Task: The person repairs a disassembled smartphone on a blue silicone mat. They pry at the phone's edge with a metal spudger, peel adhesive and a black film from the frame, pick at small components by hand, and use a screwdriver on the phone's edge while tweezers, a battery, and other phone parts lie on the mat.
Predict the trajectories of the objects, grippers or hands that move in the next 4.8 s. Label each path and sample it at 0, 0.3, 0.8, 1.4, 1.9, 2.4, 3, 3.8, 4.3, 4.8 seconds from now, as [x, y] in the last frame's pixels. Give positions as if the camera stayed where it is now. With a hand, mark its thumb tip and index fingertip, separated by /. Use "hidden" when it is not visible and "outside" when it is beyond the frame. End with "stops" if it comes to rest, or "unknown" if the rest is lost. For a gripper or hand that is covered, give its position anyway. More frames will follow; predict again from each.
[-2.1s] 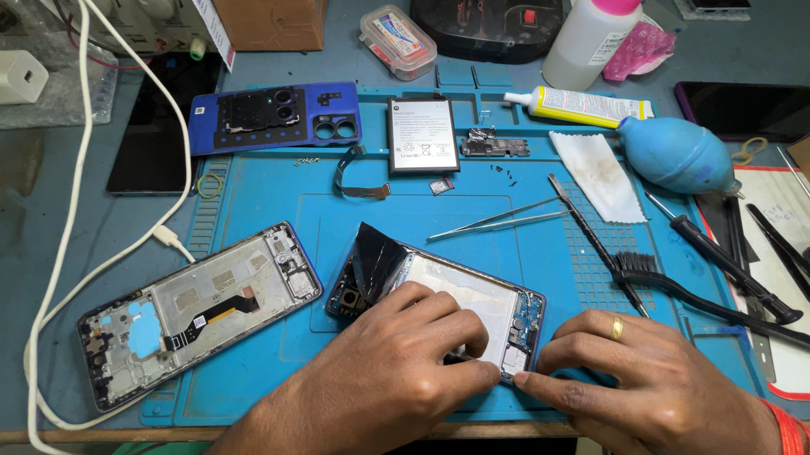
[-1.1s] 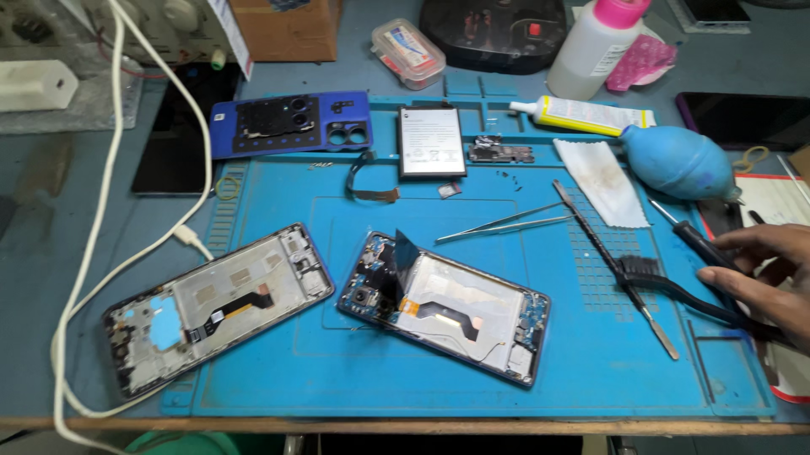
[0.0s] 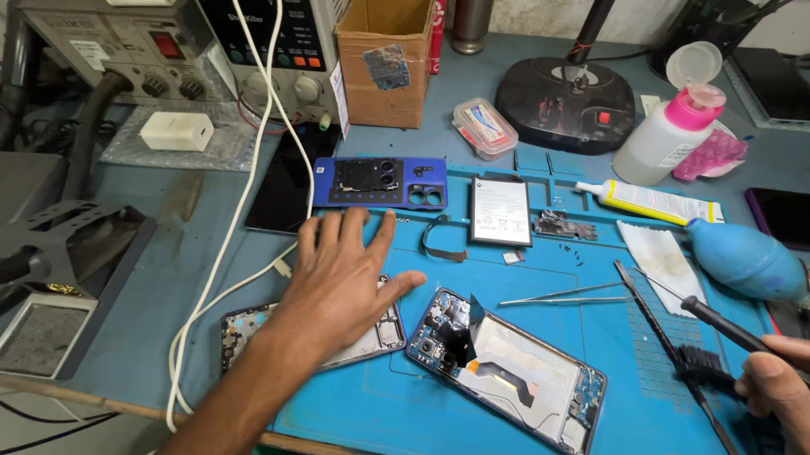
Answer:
black precision screwdriver: [726, 327] [721, 331] [722, 337] [721, 339] [719, 339] [716, 337] [738, 357] [741, 337] [763, 337] [754, 329]
tiny screw: hidden hidden hidden hidden hidden hidden hidden [566, 377] [565, 367] [561, 359]
left hand: [417, 282]/[388, 218] [426, 287]/[412, 226] [407, 279]/[379, 220] [401, 274]/[377, 233] [403, 264]/[391, 225] [369, 242]/[375, 237] [368, 236]/[361, 228] [556, 390]/[562, 340] [559, 377]/[558, 336] [553, 365]/[547, 329]
right hand: [756, 353]/[772, 347] [747, 353]/[764, 347] [740, 343]/[753, 340] [743, 346]/[758, 341] [735, 346]/[750, 337] [733, 346]/[750, 340] [743, 371]/[768, 368] [764, 334]/outside [770, 337]/outside [758, 327]/outside

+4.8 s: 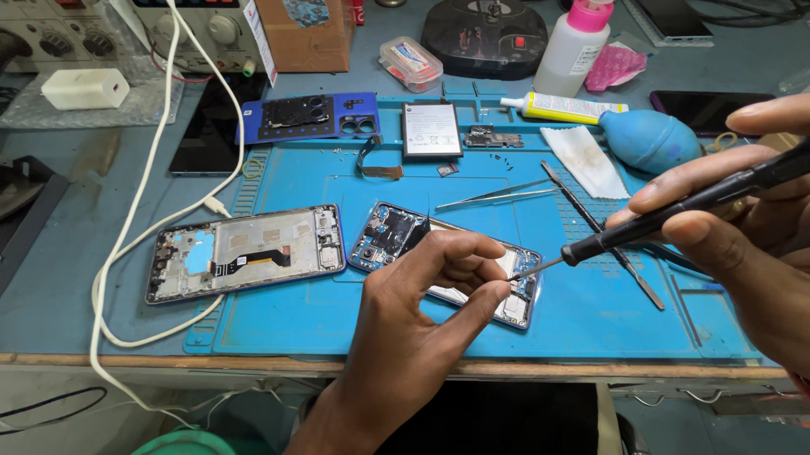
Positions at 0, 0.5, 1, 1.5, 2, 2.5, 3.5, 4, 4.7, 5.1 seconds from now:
black precision screwdriver: [671, 214] [674, 221] [659, 231] [660, 223] [678, 220] [626, 253] [629, 256] [621, 258] stops
tiny screw: [511, 279] [516, 281] [503, 289] [505, 273] [548, 283] [517, 318] [516, 320] [511, 319] hidden hidden
left hand: [505, 288]/[495, 253] [512, 293]/[502, 263] [501, 298]/[494, 267] [382, 244]/[367, 218] [416, 328]/[415, 308] [414, 319]/[428, 304] [503, 327]/[487, 323] [500, 329]/[496, 315] [499, 331]/[502, 325] [501, 330]/[501, 325]
right hand: [676, 219]/[722, 116] [687, 229]/[694, 160] [662, 235]/[694, 149] [660, 226]/[667, 167] [672, 210]/[724, 128] [630, 255]/[659, 182] [629, 254]/[662, 181] [624, 255]/[654, 184] [631, 250]/[661, 181] [627, 253]/[653, 185]

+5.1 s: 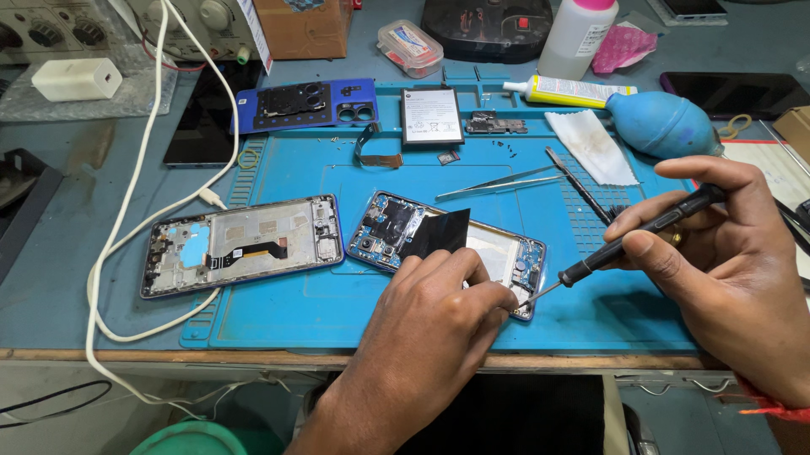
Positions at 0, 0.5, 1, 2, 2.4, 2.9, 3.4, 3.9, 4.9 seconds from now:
black precision screwdriver: [624, 244] [610, 242] [659, 216] [607, 218] [581, 219] stops
silver metal tweezers: [500, 185] [500, 185] [500, 185] [497, 187] [529, 197] [569, 210] [564, 214] [563, 215] [544, 211]
left hand: [504, 321]/[504, 316] [504, 318]/[502, 316] [499, 302]/[503, 295] [505, 310]/[506, 301] stops
right hand: [634, 241]/[661, 171] [618, 226]/[629, 173] [667, 211]/[715, 155] [524, 203]/[513, 167] [545, 143]/[547, 127] [569, 226]/[561, 200] [565, 227]/[559, 200] [562, 228]/[557, 202] [537, 223]/[534, 195]

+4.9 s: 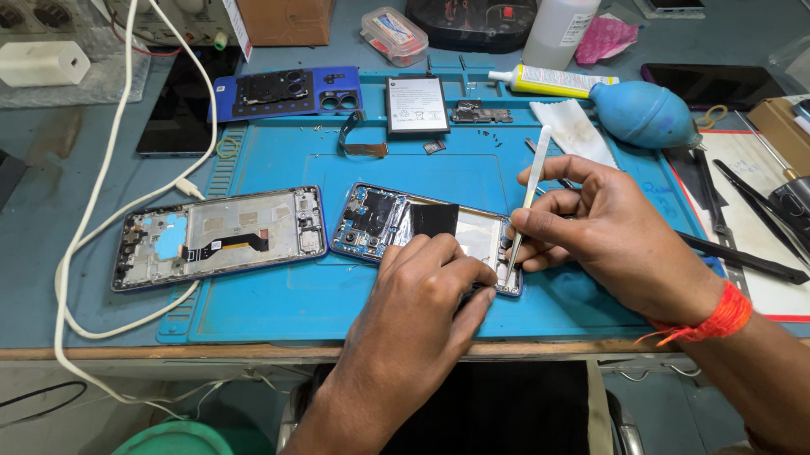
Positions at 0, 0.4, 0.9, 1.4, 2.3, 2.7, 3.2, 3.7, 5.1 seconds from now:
silver metal tweezers: [529, 202] [530, 202] [591, 216] [586, 221] [585, 234] [610, 205] [592, 206] [617, 330] [582, 362]
left hand: [489, 299]/[487, 287] [491, 297]/[487, 286] [489, 294]/[488, 279] [491, 290]/[489, 277] [501, 270]/[493, 261] [478, 261]/[472, 248] [478, 262]/[466, 258] [499, 270]/[493, 249] [506, 304]/[498, 279]
right hand: [523, 215]/[519, 188] [530, 213]/[527, 185] [570, 241]/[595, 199] [565, 247]/[593, 209] [526, 273]/[518, 267] [536, 243]/[530, 237] [527, 242]/[519, 236] [533, 275]/[551, 260] [524, 295]/[541, 277]

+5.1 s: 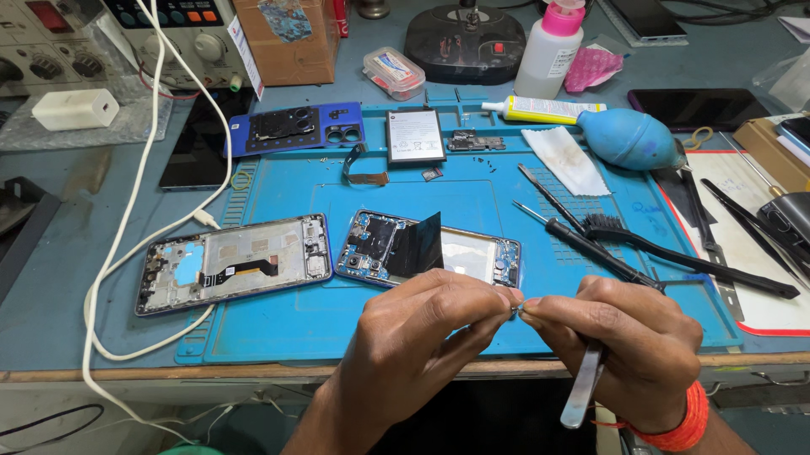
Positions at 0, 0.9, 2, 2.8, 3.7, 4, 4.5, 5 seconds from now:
silver metal tweezers: [585, 379] [577, 376] [571, 381] [571, 386] [577, 400] [569, 391] [570, 391] [575, 372]
left hand: [509, 322]/[499, 297] [506, 321]/[500, 301] [509, 325]/[501, 303] [510, 331]/[526, 296] [509, 329]/[508, 304] [504, 328]/[503, 300] [512, 332]/[509, 294] [505, 329]/[502, 268]
right hand: [529, 313]/[543, 295] [525, 310]/[543, 290] [521, 310]/[535, 292] [516, 321]/[530, 297] [522, 323]/[538, 300] [519, 320]/[538, 304] [520, 325]/[532, 304] [515, 324]/[528, 301]

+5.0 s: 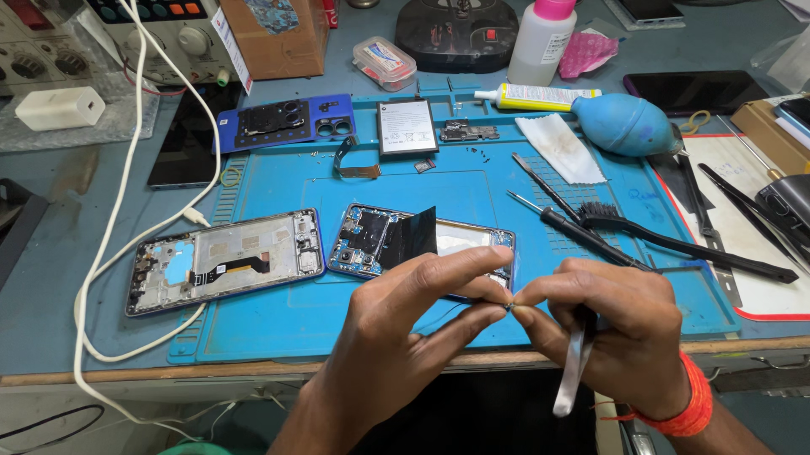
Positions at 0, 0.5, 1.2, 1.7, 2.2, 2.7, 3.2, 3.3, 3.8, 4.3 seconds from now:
silver metal tweezers: [573, 361] [573, 350] [565, 315] [604, 267] [579, 269] [578, 273] [660, 245] [642, 241] [618, 278] [611, 282]
left hand: [503, 320]/[498, 259] [501, 304]/[494, 235] [489, 298]/[497, 275] [478, 295]/[481, 286] [478, 295]/[481, 287] [478, 295]/[484, 291] [476, 298]/[481, 296] [479, 302]/[481, 296] stops
right hand: [513, 315]/[526, 292] [515, 303]/[530, 279] [509, 299]/[518, 274] [538, 268]/[546, 242] [530, 270]/[533, 248] [529, 274]/[531, 250] [629, 238]/[575, 262] [642, 239]/[580, 269] [567, 287]/[561, 270] [556, 295]/[550, 281]

